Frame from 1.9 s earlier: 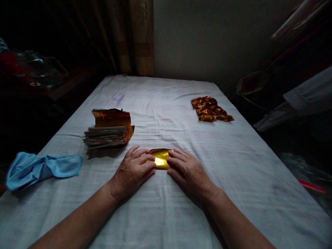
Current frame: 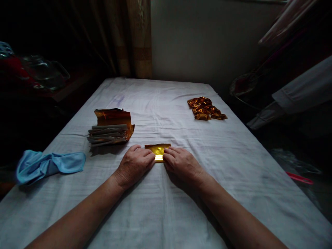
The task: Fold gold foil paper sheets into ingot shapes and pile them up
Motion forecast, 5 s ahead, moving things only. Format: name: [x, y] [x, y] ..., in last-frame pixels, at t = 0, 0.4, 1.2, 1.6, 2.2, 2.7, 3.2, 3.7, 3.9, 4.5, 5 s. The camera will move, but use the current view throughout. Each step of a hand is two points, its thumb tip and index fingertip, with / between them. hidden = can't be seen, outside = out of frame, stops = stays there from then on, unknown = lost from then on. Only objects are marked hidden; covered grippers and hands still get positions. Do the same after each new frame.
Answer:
left hand: [155, 159]/[153, 160] [154, 159]/[155, 157] [153, 159]/[153, 161] [149, 156]/[146, 160] [148, 153]/[145, 158] [147, 153]/[145, 159] [148, 153]/[144, 159] [148, 154]/[145, 156] [149, 153]/[150, 154] [150, 165]/[156, 156] [152, 166]/[157, 157]
right hand: [166, 159]/[164, 161] [166, 154]/[164, 157] [165, 158]/[165, 160] [170, 155]/[171, 158] [169, 151]/[173, 156] [169, 151]/[173, 155] [169, 151]/[173, 155] [169, 151]/[170, 151] [169, 151]/[169, 152] [161, 151]/[168, 152] [174, 153]/[169, 147]

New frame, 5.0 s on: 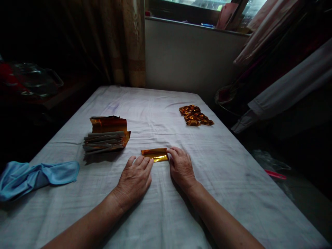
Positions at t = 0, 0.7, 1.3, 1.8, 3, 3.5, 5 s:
gold foil paper sheet with white back: [155, 155] [156, 155] [155, 156] [155, 156] [155, 157] [155, 157] [154, 166]
left hand: [149, 171]/[154, 162] [151, 171]/[154, 160] [146, 171]/[149, 162] [145, 167]/[148, 162] [143, 163]/[145, 160] [140, 161]/[140, 153] [143, 159]/[139, 158]
right hand: [170, 158]/[165, 152] [160, 170]/[164, 155] [157, 174]/[159, 157] [164, 171]/[162, 160] [169, 158]/[167, 156] [170, 158]/[168, 157] [166, 156]/[167, 151]

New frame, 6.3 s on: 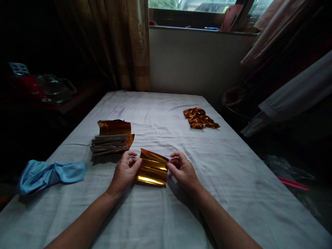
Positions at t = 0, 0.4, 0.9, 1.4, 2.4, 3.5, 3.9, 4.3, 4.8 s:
gold foil paper sheet with white back: [153, 169] [156, 165] [158, 169] [160, 169] [159, 168] [158, 165] stops
left hand: [142, 159]/[137, 155] [144, 157]/[147, 154] [144, 170]/[149, 172] [155, 192]/[160, 175] [158, 181]/[156, 175] [151, 172]/[151, 171] [149, 167]/[149, 161] stops
right hand: [167, 163]/[169, 157] [170, 166]/[163, 161] [172, 172]/[168, 173] [172, 189]/[166, 174] [167, 182]/[166, 173] [166, 174]/[167, 172] [170, 165]/[172, 171] stops

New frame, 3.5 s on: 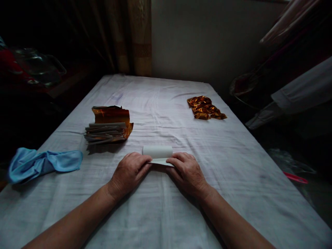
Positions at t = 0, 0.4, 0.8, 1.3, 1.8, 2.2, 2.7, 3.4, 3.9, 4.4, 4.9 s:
left hand: [150, 164]/[151, 163] [148, 158]/[148, 152] [148, 158]/[147, 151] [148, 158]/[148, 151] [148, 158]/[148, 151] [150, 160]/[152, 161] [149, 169]/[158, 162] [148, 169]/[156, 164] [139, 171]/[151, 165] [135, 172]/[145, 166] [147, 166]/[151, 157]
right hand: [167, 167]/[167, 163] [171, 157]/[173, 163] [171, 156]/[173, 161] [170, 156]/[173, 162] [170, 157]/[173, 162] [171, 157]/[170, 156] [161, 158]/[166, 158] [171, 160]/[173, 157] [172, 160]/[174, 158] [177, 161]/[173, 156] [178, 148]/[173, 141]

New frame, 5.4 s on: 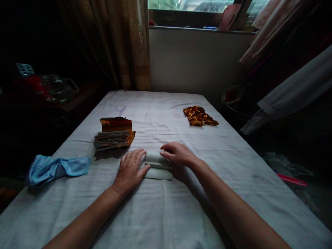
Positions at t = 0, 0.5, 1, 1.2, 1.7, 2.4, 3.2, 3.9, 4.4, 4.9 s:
gold foil paper sheet with white back: [158, 166] [161, 162] [158, 157] [163, 155] [167, 153] [164, 161] [158, 162] [157, 160] [159, 156] [159, 157]
left hand: [146, 163]/[146, 153] [150, 159]/[152, 143] [149, 147]/[153, 128] [156, 143]/[167, 128] [175, 176]/[173, 159] [155, 177]/[163, 176] [149, 169]/[153, 167] [148, 158]/[148, 156] [155, 166]/[160, 161] [158, 174]/[162, 163]
right hand: [161, 153]/[160, 154] [168, 154]/[165, 151] [169, 159]/[164, 143] [171, 157]/[171, 139] [178, 146]/[171, 138] [176, 165]/[169, 164] [170, 173]/[165, 169] [167, 158]/[168, 163] stops

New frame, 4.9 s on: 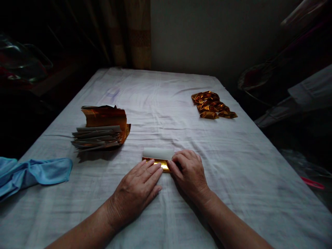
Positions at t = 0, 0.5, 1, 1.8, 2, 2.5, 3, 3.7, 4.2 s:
left hand: [159, 185]/[164, 170] [158, 184]/[163, 169] [158, 183]/[163, 169] [157, 183]/[162, 168] [157, 182]/[162, 168] [155, 183]/[161, 165] [156, 183]/[161, 166] [143, 188]/[150, 170] [148, 192]/[152, 174]
right hand: [171, 159]/[173, 165] [172, 159]/[173, 162] [181, 157]/[176, 156] [168, 179]/[163, 165] [167, 178]/[162, 165] [162, 188]/[162, 165] [174, 184]/[174, 162] [158, 190]/[160, 164] [155, 193]/[157, 167]

